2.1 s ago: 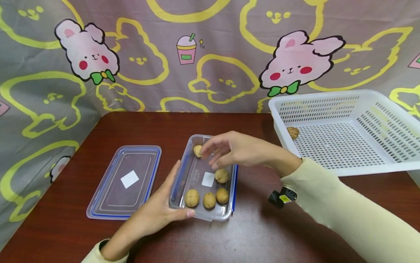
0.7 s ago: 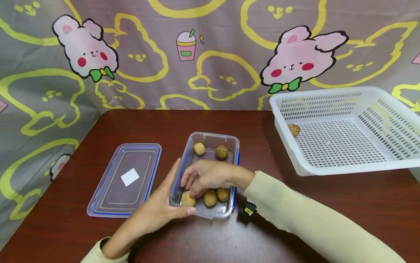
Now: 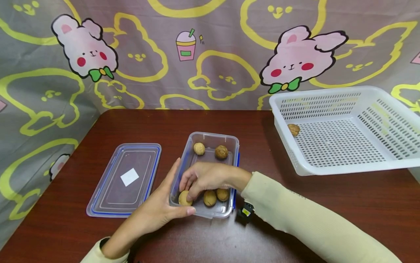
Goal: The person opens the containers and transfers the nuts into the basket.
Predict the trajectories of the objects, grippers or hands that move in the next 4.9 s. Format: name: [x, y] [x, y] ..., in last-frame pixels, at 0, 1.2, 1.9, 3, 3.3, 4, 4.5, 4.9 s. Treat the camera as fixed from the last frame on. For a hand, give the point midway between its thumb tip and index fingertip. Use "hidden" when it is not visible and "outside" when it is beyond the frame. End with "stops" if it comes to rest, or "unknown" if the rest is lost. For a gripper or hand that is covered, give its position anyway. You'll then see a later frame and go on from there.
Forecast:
light tan walnut: [185, 199] [189, 187] [216, 159] [299, 99] [302, 104] [305, 110] [305, 119] [303, 125]
right hand: [185, 199] [186, 187] [214, 157] [300, 95] [303, 99] [305, 105] [305, 116] [302, 122]

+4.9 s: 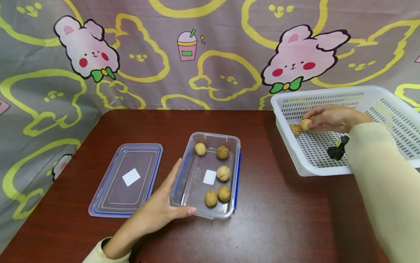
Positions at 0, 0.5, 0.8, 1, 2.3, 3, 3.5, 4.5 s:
right hand: [304, 122] [304, 121] [305, 114] [304, 107] [244, 109] [215, 136] [202, 143] [198, 151]

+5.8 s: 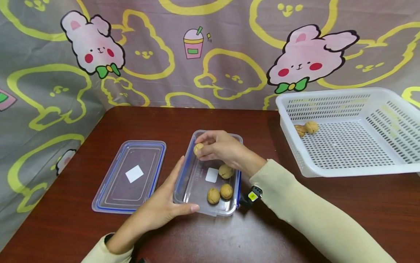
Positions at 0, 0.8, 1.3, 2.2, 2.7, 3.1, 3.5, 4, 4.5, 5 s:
small pale walnut: [199, 150] [224, 135] [271, 108] [324, 98] [326, 107] [326, 119] [323, 123] stops
right hand: [196, 149] [221, 134] [266, 104] [324, 94] [323, 102] [322, 115] [320, 122] [321, 122] [323, 114] [314, 97]

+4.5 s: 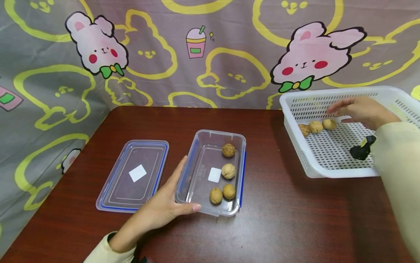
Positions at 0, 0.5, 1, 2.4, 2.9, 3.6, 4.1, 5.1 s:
golden brown oval walnut: [216, 196] [216, 196] [216, 196] [216, 196] [216, 196] [215, 202] [210, 201] [209, 185]
right hand: [328, 113] [319, 96] [286, 100] [209, 177] [206, 186] [202, 195] [201, 197] [206, 187]

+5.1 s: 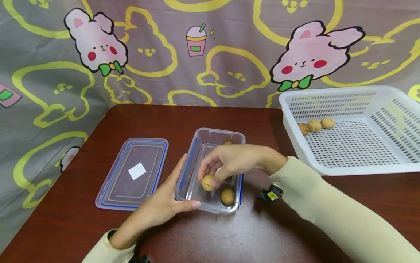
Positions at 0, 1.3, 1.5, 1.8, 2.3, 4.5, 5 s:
golden brown oval walnut: [209, 183] [319, 104] [333, 101] [341, 99] [346, 102] hidden [348, 126]
right hand: [206, 185] [322, 99] [335, 96] [342, 92] [346, 98] unknown

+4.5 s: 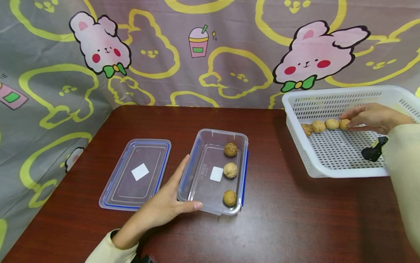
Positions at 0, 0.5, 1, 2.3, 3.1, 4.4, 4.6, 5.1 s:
golden brown round walnut: [230, 198] [230, 198] [230, 198] [230, 198] [230, 198] [227, 203] [227, 204] [219, 201]

